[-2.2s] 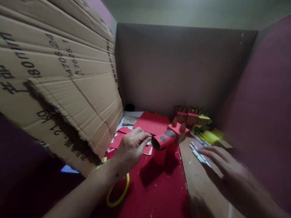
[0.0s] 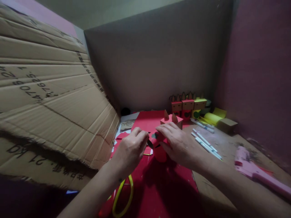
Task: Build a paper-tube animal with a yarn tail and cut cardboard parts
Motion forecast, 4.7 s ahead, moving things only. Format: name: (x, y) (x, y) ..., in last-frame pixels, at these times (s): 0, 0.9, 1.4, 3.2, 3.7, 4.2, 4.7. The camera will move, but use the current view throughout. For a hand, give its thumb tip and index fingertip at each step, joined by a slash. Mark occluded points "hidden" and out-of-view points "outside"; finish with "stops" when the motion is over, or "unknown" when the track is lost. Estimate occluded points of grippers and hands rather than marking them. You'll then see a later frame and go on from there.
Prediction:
red paper-tube animal with black yarn tail: (163, 136) (163, 136) (162, 136) hidden (164, 140) (164, 141) (164, 143)
left hand: (148, 138)/(149, 140) (146, 146)/(152, 140) (138, 140)/(144, 132) unknown
right hand: (162, 139)/(156, 134) (163, 138)/(156, 134) (162, 139)/(156, 133) (173, 143)/(171, 135) (170, 148)/(164, 139) (168, 152)/(164, 141) (173, 156)/(172, 149)

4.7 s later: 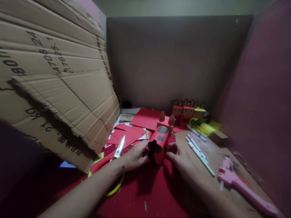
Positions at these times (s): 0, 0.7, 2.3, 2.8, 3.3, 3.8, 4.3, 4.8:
red paper-tube animal with black yarn tail: (161, 139) (156, 135) (168, 132) (166, 132) (167, 132) (169, 131) (169, 132) (166, 139)
left hand: (152, 157)/(156, 152) (159, 156)/(155, 147) (145, 155)/(149, 149) (148, 156)/(151, 150) (147, 154)/(149, 145) (149, 154)/(149, 147) (151, 154)/(150, 146) (156, 161)/(159, 145)
right hand: (167, 152)/(167, 147) (170, 156)/(166, 152) (169, 146)/(173, 137) (168, 147)/(172, 137) unknown

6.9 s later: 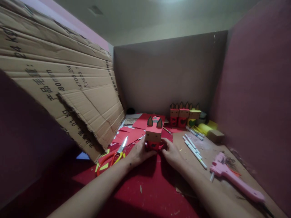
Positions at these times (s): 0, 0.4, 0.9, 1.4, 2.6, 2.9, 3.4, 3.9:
red paper-tube animal with black yarn tail: (154, 134) (153, 136) (152, 135) (153, 134) (156, 129) (158, 128) (161, 125) (162, 111)
left hand: (155, 153)/(152, 139) (155, 155)/(152, 140) (155, 157)/(151, 143) (156, 154)/(152, 139) (161, 133)/(151, 117) (160, 131)/(152, 114) (161, 127)/(152, 112) (163, 108)/(153, 96)
right hand: (163, 150)/(156, 140) (164, 150)/(158, 143) (164, 150)/(158, 144) (166, 147)/(161, 139) (160, 148)/(161, 132) (160, 148)/(162, 131) (161, 149)/(161, 132) (164, 145)/(164, 131)

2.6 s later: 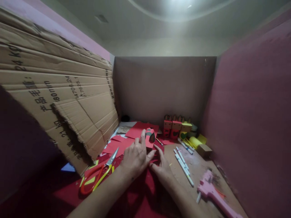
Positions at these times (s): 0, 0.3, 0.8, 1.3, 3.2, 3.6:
red paper-tube animal with black yarn tail: (148, 144) (150, 143) (153, 141) (155, 126) (186, 106) (191, 105)
left hand: (153, 148)/(144, 131) (152, 146)/(145, 129) (153, 142)/(146, 126) (156, 124)/(148, 111) (193, 97)/(185, 93) (200, 94)/(191, 91)
right hand: (150, 163)/(153, 145) (151, 163)/(154, 145) (152, 164)/(153, 145) (155, 160)/(156, 144) (159, 168)/(157, 161) (159, 165)/(158, 161)

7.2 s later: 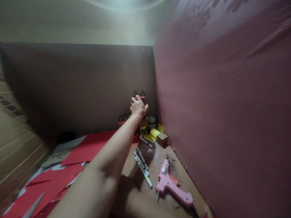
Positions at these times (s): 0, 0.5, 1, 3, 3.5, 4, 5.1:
red paper-tube animal with black yarn tail: (140, 107) (137, 106) (141, 107) (132, 109) (142, 111) (141, 105) (121, 113)
pale teal lidded cup: (152, 122) (152, 122) (152, 122) hidden hidden (155, 114) (149, 121)
left hand: (147, 104)/(138, 97) (145, 105)/(133, 95) (146, 105)/(135, 95) (136, 109)/(124, 96) (140, 113)/(129, 100) (144, 111)/(139, 101) (127, 117)/(115, 109)

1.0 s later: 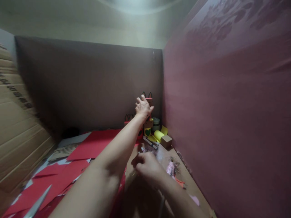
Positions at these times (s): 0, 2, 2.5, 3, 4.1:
red paper-tube animal with black yarn tail: (148, 108) (140, 110) (149, 112) (148, 107) (128, 112)
pale teal lidded cup: (156, 124) hidden hidden (159, 116) (155, 123)
left hand: (153, 107)/(142, 95) (143, 110)/(132, 96) (146, 114)/(137, 101) (150, 112)/(146, 102) (133, 117)/(122, 109)

